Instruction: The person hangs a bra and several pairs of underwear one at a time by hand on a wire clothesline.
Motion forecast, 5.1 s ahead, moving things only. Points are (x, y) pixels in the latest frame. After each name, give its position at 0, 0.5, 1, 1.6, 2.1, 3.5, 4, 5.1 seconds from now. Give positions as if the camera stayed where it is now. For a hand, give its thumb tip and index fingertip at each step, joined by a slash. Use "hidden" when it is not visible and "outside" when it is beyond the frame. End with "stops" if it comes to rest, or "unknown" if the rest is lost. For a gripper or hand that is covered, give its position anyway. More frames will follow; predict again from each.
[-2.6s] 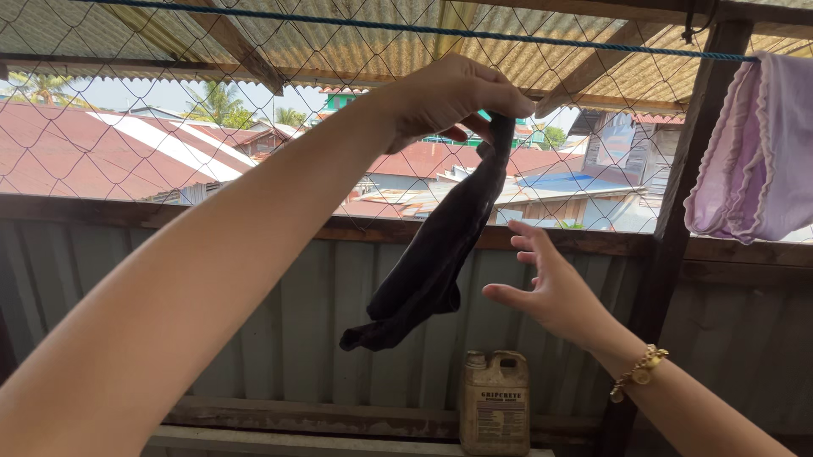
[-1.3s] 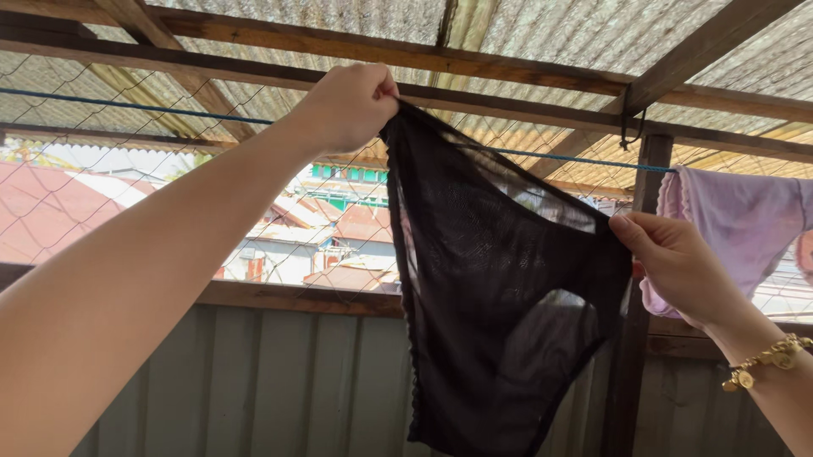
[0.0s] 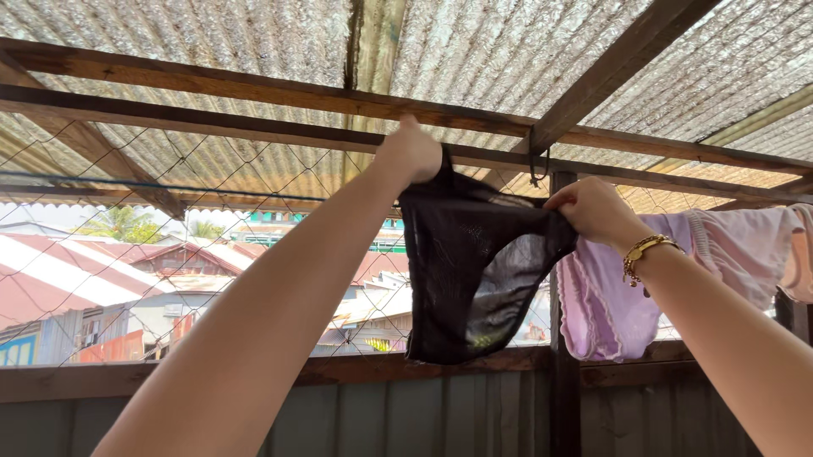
black sheer panties: (476, 260) (481, 275) (448, 272) (466, 266) (458, 270) hidden hidden hidden
left hand: (428, 147)/(400, 124) (452, 210)/(437, 206) (421, 205)/(408, 204) (427, 201)/(419, 200) (429, 203)/(415, 200) outside unknown
right hand: (562, 206)/(547, 206) (548, 203)/(550, 193) (552, 199)/(561, 195) (561, 204)/(559, 202) (558, 213)/(557, 210) outside outside outside

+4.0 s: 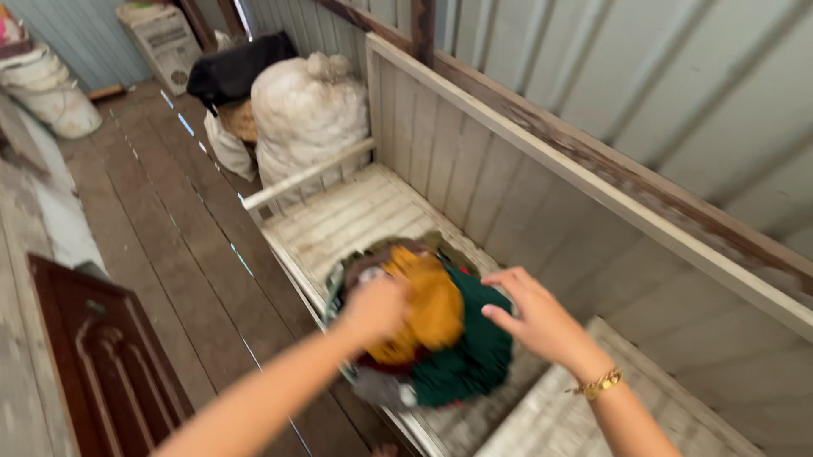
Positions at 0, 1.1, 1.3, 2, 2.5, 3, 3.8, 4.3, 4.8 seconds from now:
navy blue Puma briefs: hidden (432, 280) (426, 276) (571, 180) (757, 229) (751, 241) (736, 308) outside outside
yellow jersey with red crest: (426, 305) (414, 318) (453, 281) (453, 281) (453, 281) (453, 281) (453, 281) hidden hidden
left hand: (412, 314)/(399, 297) (412, 292)/(413, 278) (435, 244)/(426, 234) outside (546, 125)/(536, 98) outside (603, 42)/(592, 32) unknown
right hand: (488, 312)/(486, 282) (443, 304)/(456, 275) (442, 272)/(454, 232) (699, 147)/(667, 135) outside outside outside unknown

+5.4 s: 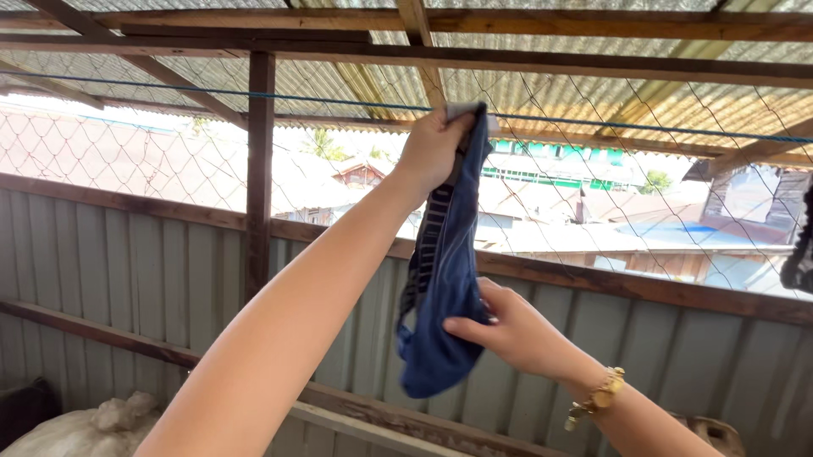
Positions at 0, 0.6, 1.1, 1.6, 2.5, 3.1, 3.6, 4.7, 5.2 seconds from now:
navy blue Puma briefs: (445, 260) (579, 196) (656, 133) (628, 176) (644, 185) (631, 163) (630, 178) hidden hidden
left hand: (465, 117)/(478, 112) (493, 25)/(483, 49) outside (570, 77)/(562, 81) (584, 174)/(566, 180) (566, 101)/(566, 124) (593, 126)/(571, 136) outside outside
right hand: (454, 319)/(452, 299) (747, 137)/(705, 141) outside (776, 106)/(760, 116) (775, 112)/(767, 115) (789, 111)/(786, 113) (780, 133)/(772, 128) outside outside

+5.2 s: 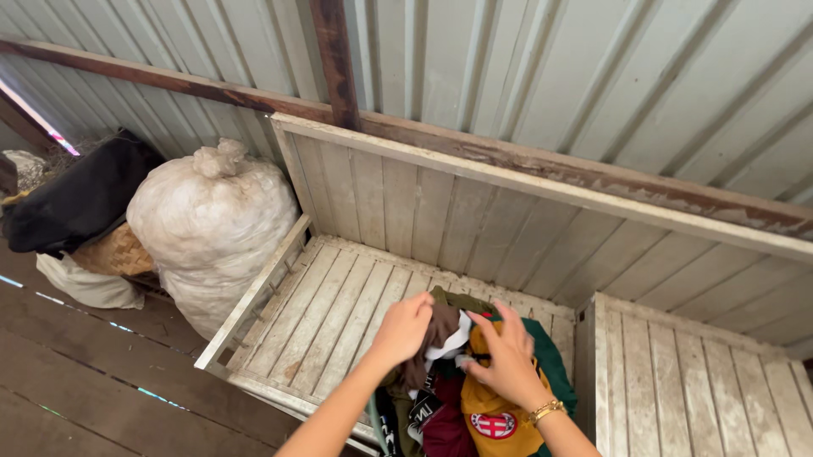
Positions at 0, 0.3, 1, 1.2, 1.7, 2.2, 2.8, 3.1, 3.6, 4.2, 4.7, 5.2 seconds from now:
brown Boss boxer briefs: (434, 336) (443, 322) (688, 319) (723, 278) (682, 214) (639, 192) (544, 117) (544, 110) (551, 170) (576, 144) (677, 148) outside
left hand: (427, 307)/(432, 306) (452, 244)/(459, 237) (789, 200)/(699, 205) outside outside (660, 18)/outside outside outside outside outside outside unknown
right hand: (460, 367)/(469, 315) (487, 306)/(481, 284) (773, 210)/(746, 209) outside (741, 245)/(683, 188) outside (709, 245)/(706, 203) (798, 174)/outside outside outside outside outside

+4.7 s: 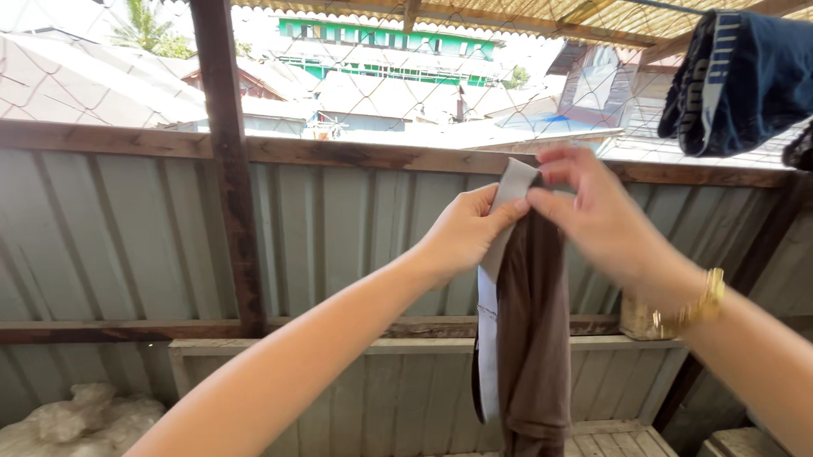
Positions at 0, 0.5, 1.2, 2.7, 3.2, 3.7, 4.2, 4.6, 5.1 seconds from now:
brown Boss boxer briefs: (527, 317) (474, 223) (422, 87) (536, 105) (542, 98) (560, 85) (582, 99) (582, 88) (590, 117)
left hand: (525, 200)/(533, 203) (485, 66)/(478, 41) outside outside outside outside/(458, 16) outside/(471, 15) outside/(474, 17) (456, 172)/(441, 160)
right hand: (528, 212)/(542, 165) (586, 220)/(599, 206) (523, 139)/(548, 89) (641, 21)/(654, 15) (667, 5)/(686, 4) (686, 18)/(701, 14) (701, 38)/(727, 26) (722, 37)/(754, 19) (631, 245)/(626, 242)

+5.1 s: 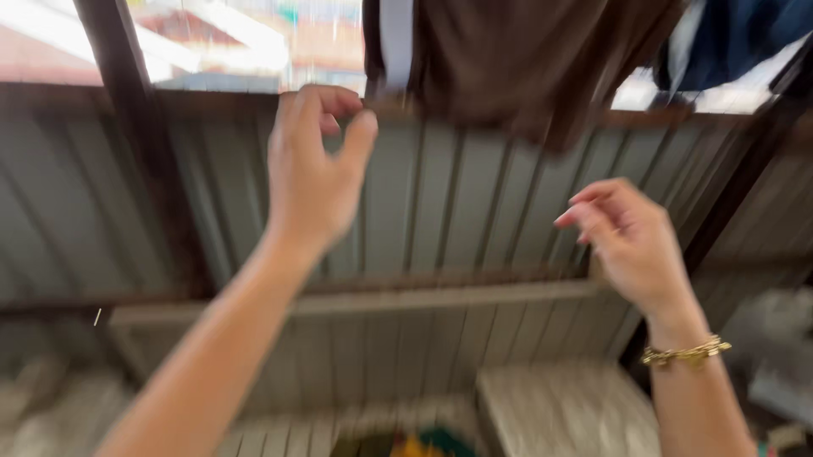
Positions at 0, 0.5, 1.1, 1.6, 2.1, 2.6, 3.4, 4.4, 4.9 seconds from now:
maroon boxer briefs: hidden outside outside outside (375, 438) (358, 362) (56, 341) (74, 286) (9, 337)
left hand: (369, 134)/(353, 120) outside outside (362, 412)/(354, 401) (360, 409)/(371, 390) (265, 366)/(240, 348) (129, 147)/(130, 135) outside outside
right hand: (574, 212)/(570, 209) outside outside (424, 434)/(434, 425) (453, 345)/(443, 331) (443, 322)/(445, 288) (189, 373)/(175, 354) (241, 240)/(248, 216) (203, 204)/(211, 202)

